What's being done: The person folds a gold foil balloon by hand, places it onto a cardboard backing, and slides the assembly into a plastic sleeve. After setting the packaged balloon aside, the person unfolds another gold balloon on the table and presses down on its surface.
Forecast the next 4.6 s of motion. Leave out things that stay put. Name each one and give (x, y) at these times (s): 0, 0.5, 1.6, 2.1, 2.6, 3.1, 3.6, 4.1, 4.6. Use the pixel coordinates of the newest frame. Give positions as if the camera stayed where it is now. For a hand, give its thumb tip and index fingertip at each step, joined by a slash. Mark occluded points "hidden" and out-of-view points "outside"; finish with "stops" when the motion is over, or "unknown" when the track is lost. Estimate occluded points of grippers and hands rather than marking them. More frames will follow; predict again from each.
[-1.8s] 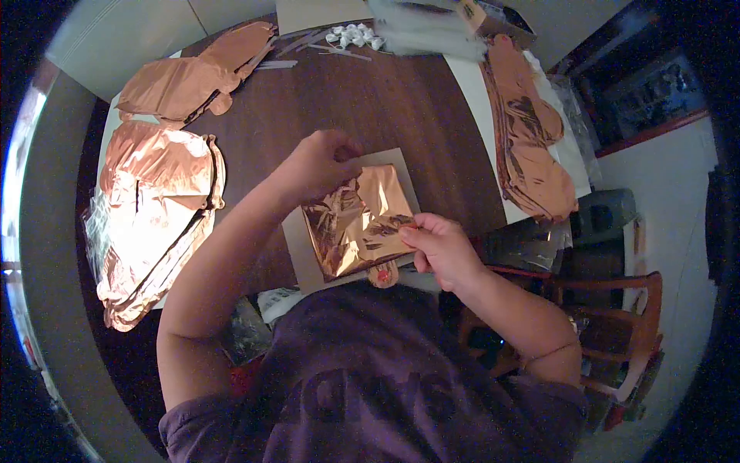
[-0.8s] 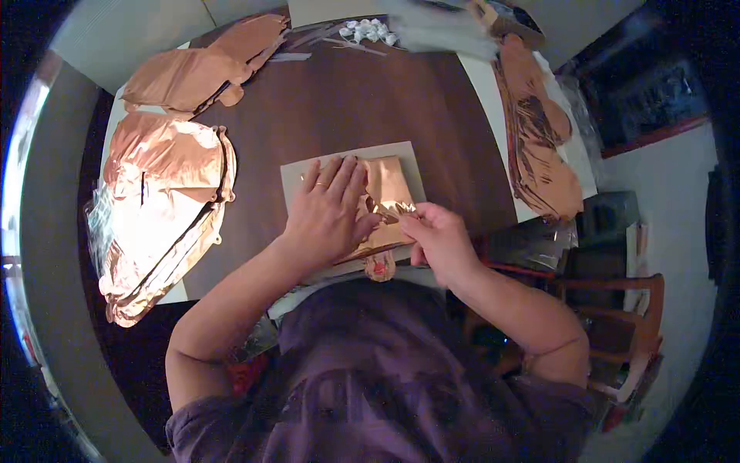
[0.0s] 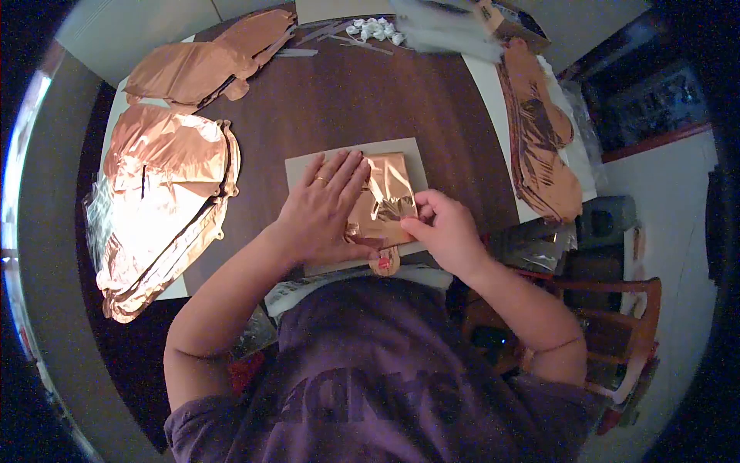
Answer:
folded gold foil balloon: (367, 204) (365, 205) (367, 204) (350, 205) (355, 206) (352, 207) (355, 206) (369, 202) (369, 202)
left hand: (374, 253)/(359, 162) (376, 235)/(362, 157) (368, 225)/(357, 164) (340, 221)/(328, 161) (378, 227)/(358, 167) (334, 246)/(318, 176) (331, 256)/(345, 217) (338, 247)/(353, 204) (339, 250)/(351, 205)
right hand: (404, 223)/(411, 204) (402, 228)/(414, 189) (362, 199)/(384, 144) (358, 203)/(375, 150) (357, 204)/(373, 150) (362, 203)/(371, 150) (362, 199)/(371, 152) (415, 67)/(412, 64) (418, 51)/(418, 49)

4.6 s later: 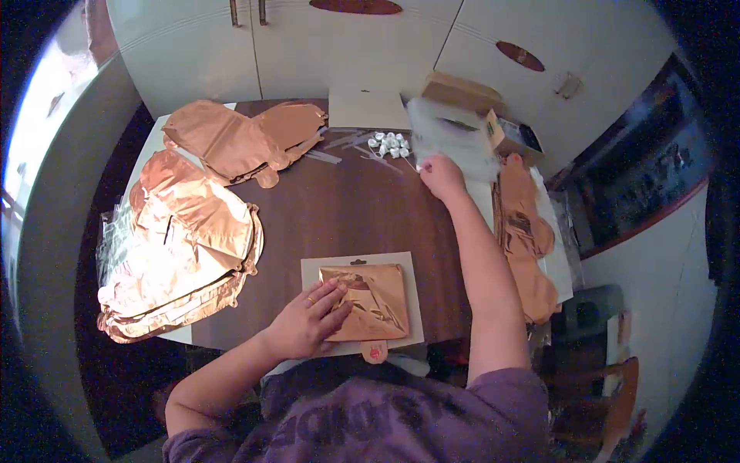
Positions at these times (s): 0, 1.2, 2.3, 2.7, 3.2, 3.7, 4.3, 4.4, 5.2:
folded gold foil balloon: (365, 302) (371, 305) (361, 300) (368, 310) (380, 334) (411, 319) (448, 310) (455, 307) (411, 356)
cardboard backing card: (362, 303) (362, 303) (362, 303) (363, 311) (376, 335) (413, 316) (450, 305) (456, 301) (408, 356)
clear plastic sleeve with warning text: hidden hidden hidden hidden hidden hidden (455, 143) (456, 144) (384, 262)
small white ribbon bundle: (421, 168) (358, 314) hidden hidden hidden hidden hidden hidden hidden
left hand: (335, 337)/(351, 304) (334, 310)/(358, 289) (367, 336)/(365, 268) (366, 348)/(362, 278) (382, 372)/(377, 308) (387, 251)/(384, 230) (442, 141)/(437, 137) (442, 130)/(436, 129) (364, 291)/(362, 277)
right hand: (425, 170)/(426, 168) (377, 346)/(378, 331) (369, 302)/(382, 263) (422, 335)/(427, 327) (390, 362)/(392, 350) (430, 341)/(429, 333) (466, 335)/(466, 329) (474, 328)/(475, 321) (438, 372)/(440, 346)

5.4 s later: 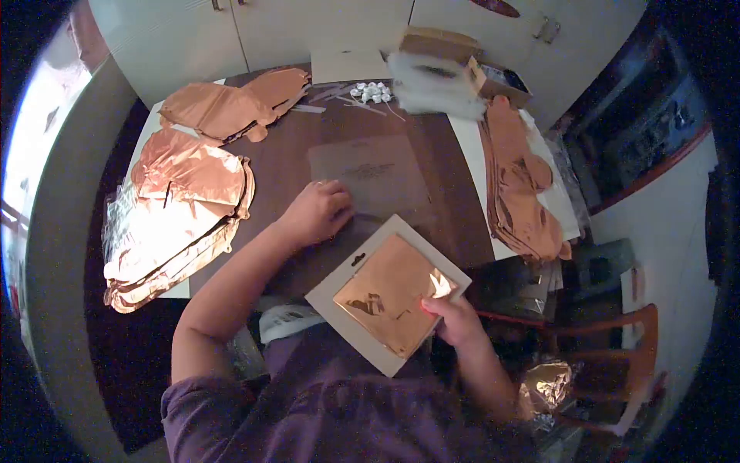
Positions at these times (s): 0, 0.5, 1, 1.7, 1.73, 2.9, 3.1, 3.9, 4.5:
folded gold foil balloon: (394, 294) (385, 286) (384, 287) (389, 275) (388, 277) (364, 333) (360, 333) (348, 269) (348, 252)
cardboard backing card: (388, 294) (379, 287) (381, 284) (386, 272) (386, 274) (362, 328) (361, 324) (345, 267) (347, 250)
clear plastic sleeve with warning text: (370, 193) (369, 202) (373, 214) (368, 209) (367, 207) (367, 271) (362, 307) (345, 263) (347, 251)
left hand: (347, 216)/(345, 209) (335, 240)/(342, 227) (349, 250)/(343, 247) (350, 267)/(357, 255) (349, 265)/(357, 252) (333, 299)/(334, 290) (322, 339)/(322, 331) (338, 323)/(341, 306) (343, 312)/(354, 306)
right hand: (425, 303)/(421, 278) (416, 291)/(408, 268) (413, 292)/(416, 281) (406, 301)/(406, 296) (404, 303)/(405, 296) (438, 288)/(422, 278) (415, 322)/(407, 314) (358, 322)/(353, 301) (354, 303)/(348, 286)

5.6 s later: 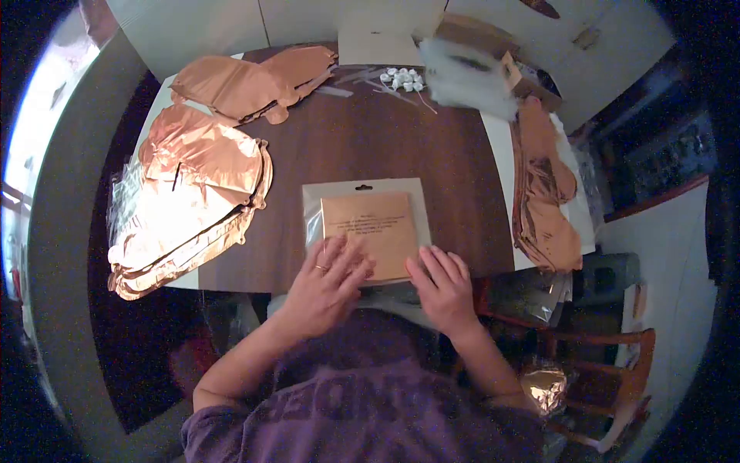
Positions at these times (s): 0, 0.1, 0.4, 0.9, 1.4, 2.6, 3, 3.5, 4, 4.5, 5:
left hand: (354, 292)/(367, 259) (364, 288)/(379, 255) (371, 286)/(384, 245) (371, 286)/(387, 252) (376, 279)/(382, 267) (389, 296)/(413, 268) (392, 301)/(411, 271) (387, 306)/(407, 282) (238, 328)/(233, 323) (224, 365)/(219, 364) (232, 329)/(225, 328)
right hand: (416, 280)/(412, 260) (416, 279)/(412, 260) (433, 234)/(428, 221) (418, 137)/(424, 134) (436, 298)/(437, 295) (432, 287)/(435, 277) (436, 284)/(440, 279) (417, 325)/(422, 320) (415, 298)/(420, 294) (431, 306)/(436, 301) (425, 304)/(424, 278)

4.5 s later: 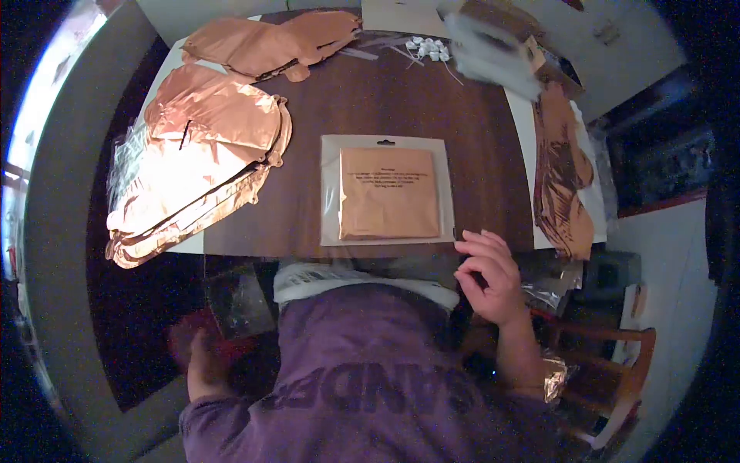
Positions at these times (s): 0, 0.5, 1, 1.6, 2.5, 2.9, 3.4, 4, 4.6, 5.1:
folded gold foil balloon: (388, 193) (388, 193) (394, 205) (389, 202) (603, 313) hidden hidden hidden hidden hidden
cardboard backing card: (387, 190) (387, 190) (392, 200) (388, 198) (602, 315) hidden hidden hidden hidden hidden
clear plastic sleeve with warning text: (387, 194) (387, 194) (392, 204) (388, 198) (602, 315) hidden hidden hidden hidden hidden
gold letter A foil balloon: (201, 155) (201, 155) (201, 155) (201, 155) (201, 155) (201, 155) (193, 148) (168, 144) (186, 129) (179, 125)
left hand: (224, 339)/(219, 338) (234, 301)/(227, 300) (336, 262)/(340, 248) (356, 272)/(378, 238) (334, 310)/(356, 297) (318, 310)/(334, 295) (177, 185)/(175, 179) (209, 188)/(208, 170) (186, 107)/(193, 97) (198, 118)/(192, 101)
right hand: (457, 277)/(463, 271) (449, 276)/(451, 247) (442, 266)/(443, 246) (434, 242)/(455, 223) (601, 340)/(598, 342) (563, 258)/(575, 255) (483, 228)/(487, 224) (192, 101)/(187, 101) (203, 160)/(202, 94) (185, 140)/(182, 79)

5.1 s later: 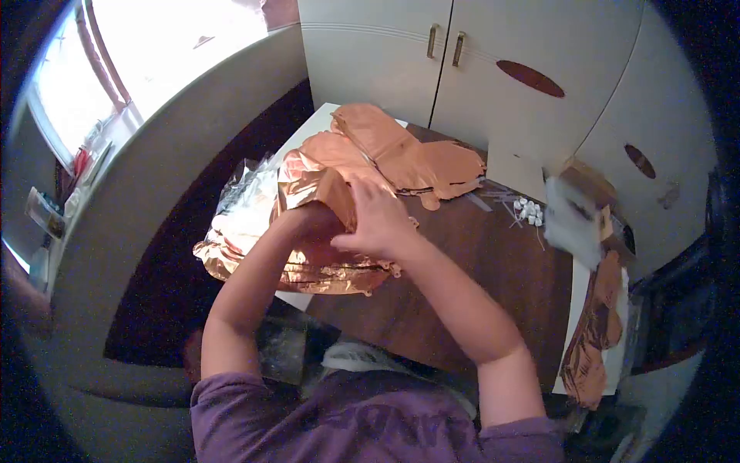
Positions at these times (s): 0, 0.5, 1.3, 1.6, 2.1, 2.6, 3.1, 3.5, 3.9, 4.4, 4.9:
gold letter A foil balloon: (326, 197) (341, 183) (451, 278) (463, 284) (473, 296) (489, 303) stops
rose-gold lobed letter foil balloon: (595, 329) (595, 329) (595, 329) (595, 329) (595, 329) (595, 329) (599, 328) (598, 325) (607, 327) hidden (637, 335)
left hand: (342, 199)/(340, 179) (326, 205)/(325, 183) (334, 200)/(326, 195) (334, 200)/(328, 189) (434, 280)/(448, 255) (470, 294)/(484, 275) (508, 296)/(517, 279) (581, 302)/(585, 296) (586, 323)/(593, 294) (582, 328)/(594, 294) (541, 303)/(550, 284)
right hand: (341, 223)/(357, 171) (405, 188)/(401, 183) (496, 326)/(506, 302) (511, 315)/(516, 285) (523, 308)/(524, 286) (574, 288)/(573, 283) (594, 288)/(598, 292) (598, 291)/(599, 295) (624, 304)/(625, 303) unknown

